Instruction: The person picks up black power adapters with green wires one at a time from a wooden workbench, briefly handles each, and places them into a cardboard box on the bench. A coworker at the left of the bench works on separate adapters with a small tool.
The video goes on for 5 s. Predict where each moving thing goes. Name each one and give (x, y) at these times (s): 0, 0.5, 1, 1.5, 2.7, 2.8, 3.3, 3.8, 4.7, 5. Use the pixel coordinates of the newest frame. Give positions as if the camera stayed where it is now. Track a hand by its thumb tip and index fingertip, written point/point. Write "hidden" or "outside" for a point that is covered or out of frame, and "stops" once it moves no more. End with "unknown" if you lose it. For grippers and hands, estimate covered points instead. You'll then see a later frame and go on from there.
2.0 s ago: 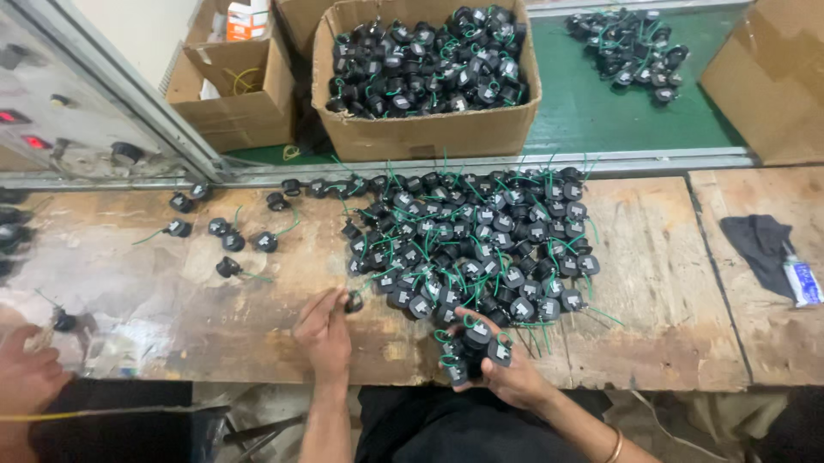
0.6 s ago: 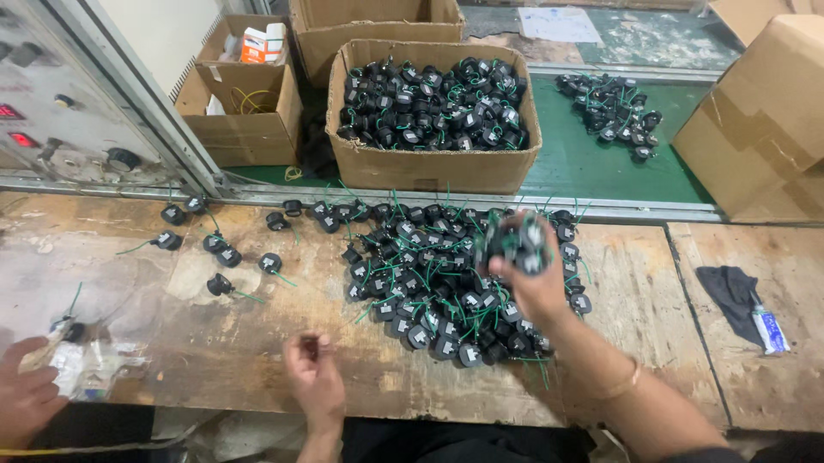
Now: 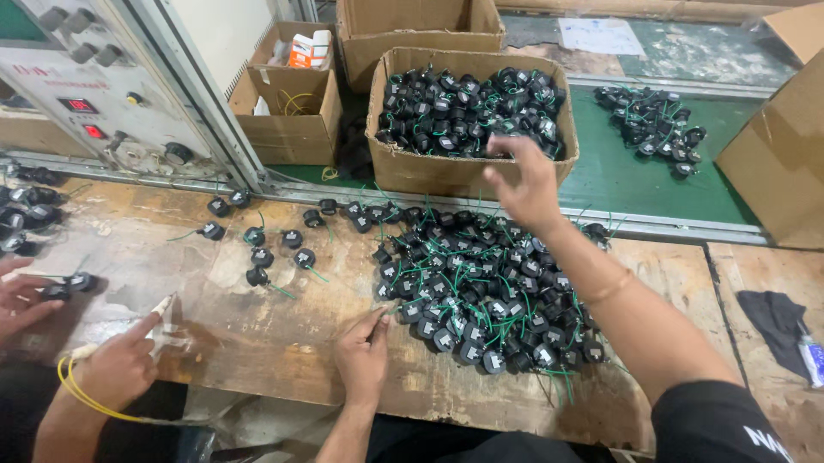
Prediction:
black adapter with green wire: (377, 329) (491, 400) (478, 408) (486, 409) hidden hidden hidden hidden hidden hidden
black adapter with green wire: hidden hidden hidden (363, 310) (493, 403) (494, 400) (510, 396) (503, 410) hidden hidden
black adapter with green wire: hidden hidden hidden hidden hidden hidden hidden (382, 315) (485, 412) (510, 413)
left hand: (385, 319)/(382, 309) (476, 370)/(480, 365) (479, 386)/(460, 381) (371, 306)/(365, 299) (489, 386)/(481, 374) (494, 385)/(489, 380) (394, 286)/(396, 270) (380, 312)/(383, 299) (477, 384)/(465, 375) (386, 285)/(393, 268)
right hand: (487, 177)/(493, 149) (471, 415)/(465, 368) (459, 421)/(462, 387) (472, 423)/(468, 392) (477, 410)/(481, 382) (482, 404)/(482, 380) (479, 402)/(491, 381) (478, 421)/(475, 389) (475, 430)/(478, 395) (482, 433)/(496, 408)

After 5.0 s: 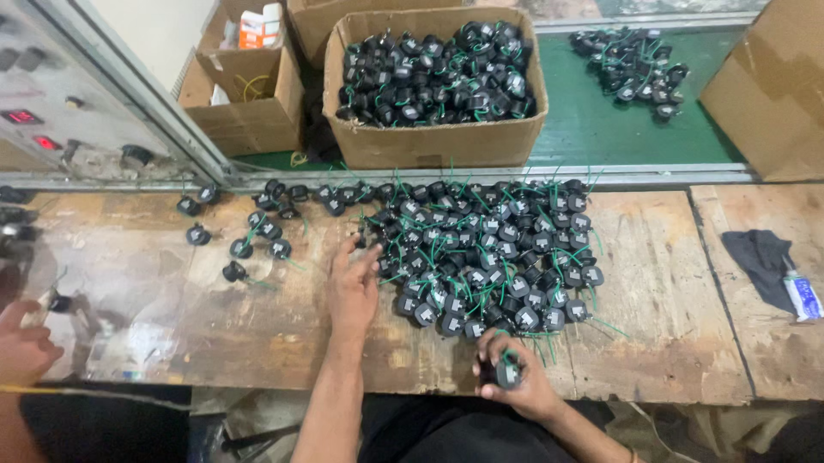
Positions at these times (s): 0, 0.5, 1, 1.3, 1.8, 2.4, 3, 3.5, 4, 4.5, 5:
black adapter with green wire: (507, 374) (505, 378) (511, 376) (495, 389) (527, 370) (524, 364) (522, 373) hidden hidden hidden hidden
black adapter with green wire: hidden (372, 317) (488, 368) (471, 383) (506, 367) (504, 344) (507, 351) hidden hidden hidden hidden
black adapter with green wire: hidden hidden hidden hidden hidden (492, 368) (485, 369) (509, 352) (506, 345) hidden hidden
black adapter with green wire: hidden hidden hidden hidden hidden hidden hidden hidden (379, 279) (500, 357) (490, 374)
left hand: (374, 264)/(378, 246) (365, 315)/(362, 306) (480, 371)/(478, 360) (466, 365)/(449, 355) (387, 274)/(391, 265) (484, 339)/(486, 331) (467, 341)/(450, 336) (380, 267)/(383, 256) (371, 273)/(373, 264) (496, 342)/(504, 326) (496, 360)/(474, 354)
right hand: (481, 396)/(493, 371) (471, 389)/(472, 355) (469, 385)/(482, 339) (462, 399)/(464, 369) (512, 387)/(495, 363) (501, 372)/(493, 327) (491, 384)/(496, 339) (529, 354)/(505, 318) (522, 352)/(504, 311) (509, 369)/(510, 318) (494, 385)/(501, 345)

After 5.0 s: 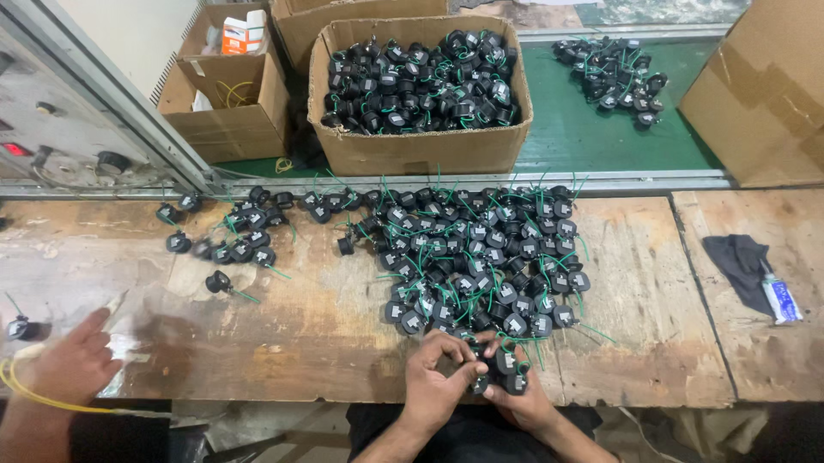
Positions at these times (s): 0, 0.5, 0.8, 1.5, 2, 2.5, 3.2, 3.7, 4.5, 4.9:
black adapter with green wire: (479, 382) (488, 374) (490, 374) (460, 103) hidden hidden hidden hidden hidden hidden
black adapter with green wire: hidden hidden hidden hidden hidden (401, 315) (401, 315) (422, 358) (471, 379) (474, 372)
left hand: (485, 367)/(463, 361) (480, 366)/(473, 356) (469, 357)/(460, 345) (406, 309)/(396, 298) (400, 311)/(389, 303) (377, 316)/(372, 307) (409, 335)/(399, 299) (413, 372)/(411, 350) (426, 339)/(413, 339) (391, 327)/(389, 318)
right hand: (483, 392)/(490, 352) (498, 384)/(500, 340) (498, 384)/(502, 341) (442, 110)/(453, 58) (402, 245)/(401, 232) outside/(524, 459) (454, 429)/(448, 422) (446, 403)/(443, 352) (449, 399)/(455, 374) (453, 393)/(451, 363)

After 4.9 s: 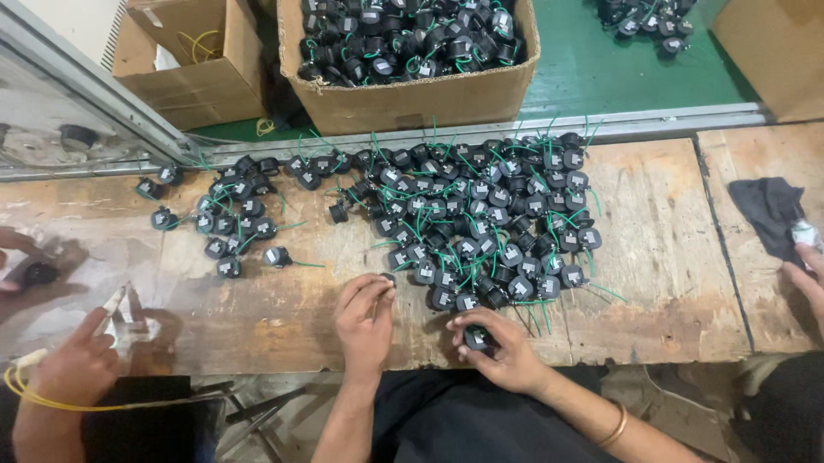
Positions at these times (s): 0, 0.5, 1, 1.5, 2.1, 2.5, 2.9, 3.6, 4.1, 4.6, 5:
black adapter with green wire: (385, 282) (476, 339) (449, 336) (435, 342) (463, 322) hidden hidden hidden hidden hidden hidden
black adapter with green wire: hidden hidden hidden hidden (382, 281) (470, 334) (459, 341) (491, 327) (507, 335) (496, 340) (502, 342)
black adapter with green wire: hidden hidden hidden hidden hidden hidden hidden hidden (380, 277) (468, 331) (472, 338)
left hand: (395, 291)/(392, 282) (463, 342)/(461, 332) (417, 330)/(408, 311) (432, 329)/(416, 321) (380, 287)/(380, 280) (451, 326)/(460, 318) (461, 335)/(444, 327) (404, 277)/(398, 266) (398, 280)/(387, 265) (456, 333)/(450, 321) (427, 284)/(418, 277)
right hand: (460, 351)/(457, 322) (459, 357)/(459, 327) (441, 352)/(438, 328) (434, 352)/(425, 331) (440, 337)/(440, 307) (458, 351)/(461, 313) (451, 357)/(458, 328) (465, 345)/(481, 322) (474, 343)/(471, 306) (460, 355)/(463, 319) (473, 363)/(460, 333)

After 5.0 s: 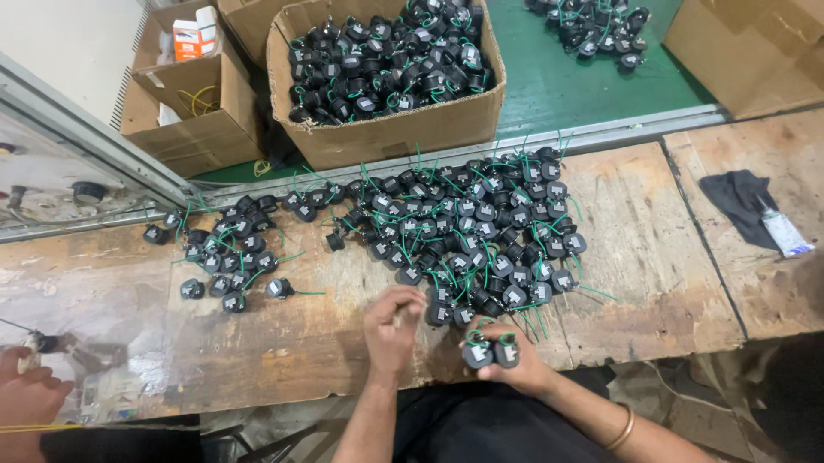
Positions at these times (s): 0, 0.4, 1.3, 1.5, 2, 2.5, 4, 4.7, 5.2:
black adapter with green wire: (507, 354) (514, 339) (494, 356) (501, 334) hidden hidden hidden hidden hidden
black adapter with green wire: (478, 352) (491, 333) (470, 344) (479, 323) hidden hidden hidden hidden hidden
black adapter with green wire: hidden (397, 308) (447, 362) (459, 344) (470, 319) hidden hidden hidden hidden
black adapter with green wire: hidden hidden hidden hidden (396, 295) (474, 343) hidden hidden hidden
bunch of black adapters with green wires: hidden hidden hidden hidden (236, 270) (236, 270) (236, 270) (311, 243) (372, 283)
left hand: (428, 303)/(419, 297) (412, 299)/(400, 291) (457, 355)/(433, 338) (423, 310)/(421, 294) (382, 293)/(380, 284) (450, 337)/(459, 326) (385, 300)/(377, 291) (345, 240)/(312, 227) (391, 277)/(371, 255)
right hand: (481, 378)/(466, 349) (502, 351)/(477, 322) (460, 366)/(457, 332) (476, 347)/(466, 317) (496, 333)/(480, 297) (488, 350)/(487, 306) (387, 189)/(378, 177) (463, 371)/(459, 364) (453, 381)/(450, 374)

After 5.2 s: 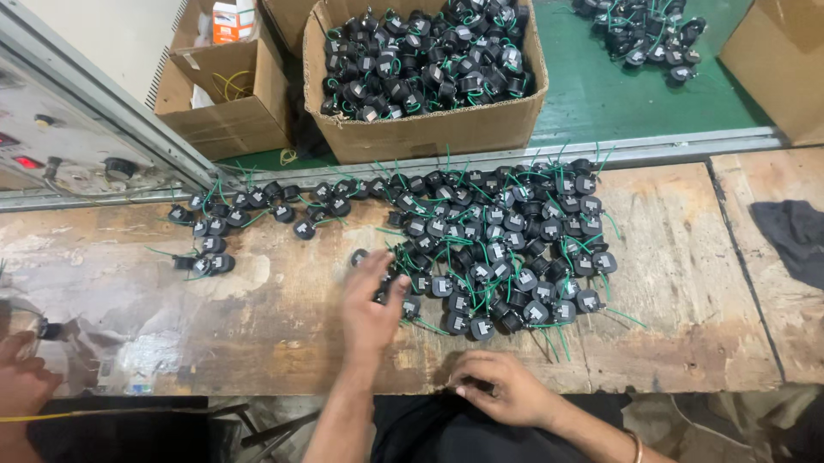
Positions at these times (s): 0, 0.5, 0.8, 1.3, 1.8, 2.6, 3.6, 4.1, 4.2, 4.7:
bunch of black adapters with green wires: (219, 215) (239, 202) (365, 242) (367, 263) hidden hidden hidden hidden hidden hidden
black adapter with green wire: hidden (369, 330) (369, 330) (369, 330) (366, 345) (343, 380) (474, 370) (476, 378) (474, 377) (483, 367)
left hand: (406, 277)/(388, 253) (255, 191)/(224, 179) (387, 249)/(365, 218) (359, 334)/(361, 319) (362, 362)/(376, 341) (351, 362)/(340, 357) (473, 377)/(459, 368) (374, 349)/(390, 330) (362, 342)/(375, 330) (356, 347)/(372, 330)
right hand: (460, 390)/(457, 382) (461, 380)/(462, 375) (469, 382)/(469, 375) (468, 388)/(466, 380) (471, 382)/(469, 375) (467, 390)/(465, 380) (472, 389)/(466, 362) (468, 385)/(458, 359) (466, 381)/(454, 359) (469, 374)/(461, 355)

